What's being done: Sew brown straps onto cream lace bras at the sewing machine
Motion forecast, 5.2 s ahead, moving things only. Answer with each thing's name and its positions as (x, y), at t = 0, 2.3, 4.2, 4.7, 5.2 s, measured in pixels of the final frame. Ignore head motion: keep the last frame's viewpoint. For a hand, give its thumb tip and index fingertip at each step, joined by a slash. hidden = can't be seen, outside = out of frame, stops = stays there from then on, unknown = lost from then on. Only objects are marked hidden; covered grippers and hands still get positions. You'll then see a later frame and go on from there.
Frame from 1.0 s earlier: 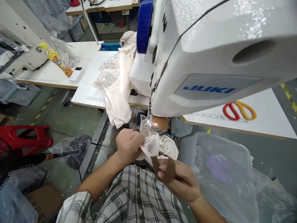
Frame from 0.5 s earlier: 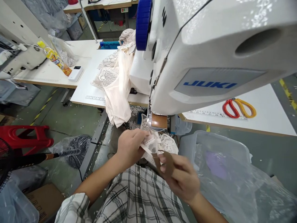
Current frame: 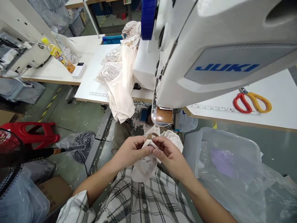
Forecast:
cream lace bra: (151, 156) (161, 153) hidden hidden (171, 150)
brown strap: hidden hidden hidden (233, 73) (188, 139)
left hand: (156, 148)/(151, 151) (127, 129)/(122, 119) unknown
right hand: (154, 149)/(151, 142) (158, 140)/(153, 144) (269, 12)/(261, 16) (260, 64)/(238, 75) (198, 135)/(198, 134)

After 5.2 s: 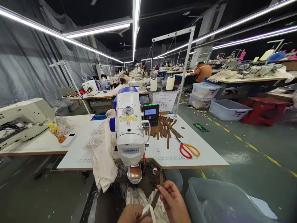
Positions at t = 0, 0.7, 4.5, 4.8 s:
cream lace bra: (146, 208) outside (146, 191) (145, 192)
brown strap: (157, 193) (145, 200) hidden hidden
left hand: (154, 215)/outside (146, 207)/(139, 218) (133, 177)/(137, 176) (131, 176)/(135, 174)
right hand: (159, 186)/(164, 187) (146, 198)/(141, 205) unknown

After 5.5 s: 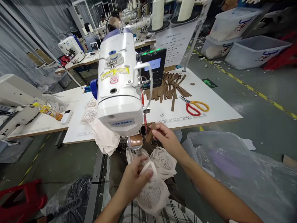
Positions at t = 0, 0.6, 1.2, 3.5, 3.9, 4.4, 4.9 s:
cream lace bra: (155, 178) (158, 163) (165, 169) stops
thread snips on red cord: hidden hidden hidden hidden (161, 146) (167, 138) hidden
left hand: (152, 167)/(150, 165) (167, 155)/(167, 159) (145, 160)/(150, 157) unknown
right hand: (153, 128)/(154, 131) (172, 83)/(171, 79) (150, 88)/(143, 90) (160, 138)/(153, 142) (163, 134)/(156, 138) (174, 139)/(159, 139) (140, 119)/(139, 125)

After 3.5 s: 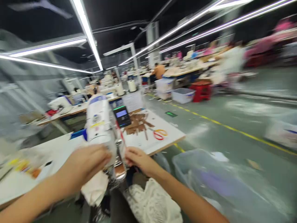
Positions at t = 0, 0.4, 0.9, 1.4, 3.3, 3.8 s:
thread snips on red cord: hidden (131, 167) (132, 159) hidden (151, 185) (126, 187)
left hand: (108, 159)/(111, 156) (106, 132)/(110, 131) (113, 149)/(115, 153) (134, 200)/(138, 194) (129, 173)/(132, 180) (121, 182)/(122, 184)
right hand: (121, 155)/(122, 161) (129, 156)/(129, 163) (132, 157)/(130, 162) (117, 152)/(118, 158) (146, 175)/(141, 188) (126, 178)/(127, 193)

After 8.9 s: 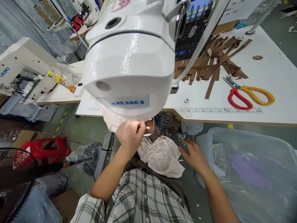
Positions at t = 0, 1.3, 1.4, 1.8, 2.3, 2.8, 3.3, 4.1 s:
cream lace bra: (161, 155) (161, 155) (161, 155) (161, 154) (166, 160) (163, 157) (157, 161) (143, 176)
brown strap: hidden hidden hidden hidden hidden (236, 61) (233, 64) (176, 145)
left hand: (140, 120)/(139, 128) (141, 122)/(138, 125) (140, 129)/(141, 125) (144, 151)/(146, 150) (167, 152)/(161, 154) (150, 150)/(145, 158) (150, 158)/(146, 162) (149, 168)/(136, 170)
right hand: (180, 147)/(181, 141) (146, 116)/(146, 121) (151, 115)/(150, 121) (171, 141)/(172, 138) (160, 143)/(159, 150) (243, 65)/(245, 56) (227, 69)/(223, 74) (205, 129)/(205, 129)

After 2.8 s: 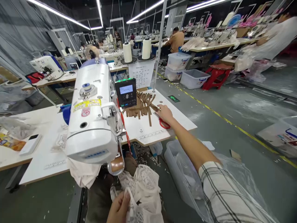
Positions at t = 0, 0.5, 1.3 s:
cream lace bra: (142, 193) (137, 200) outside
brown strap: (155, 108) (152, 113) (145, 174)
left hand: (129, 191)/(128, 205) (129, 200)/(128, 209) (131, 214)/outside
right hand: (158, 110)/(157, 106) (151, 115)/(151, 117) (156, 153)/(157, 152)

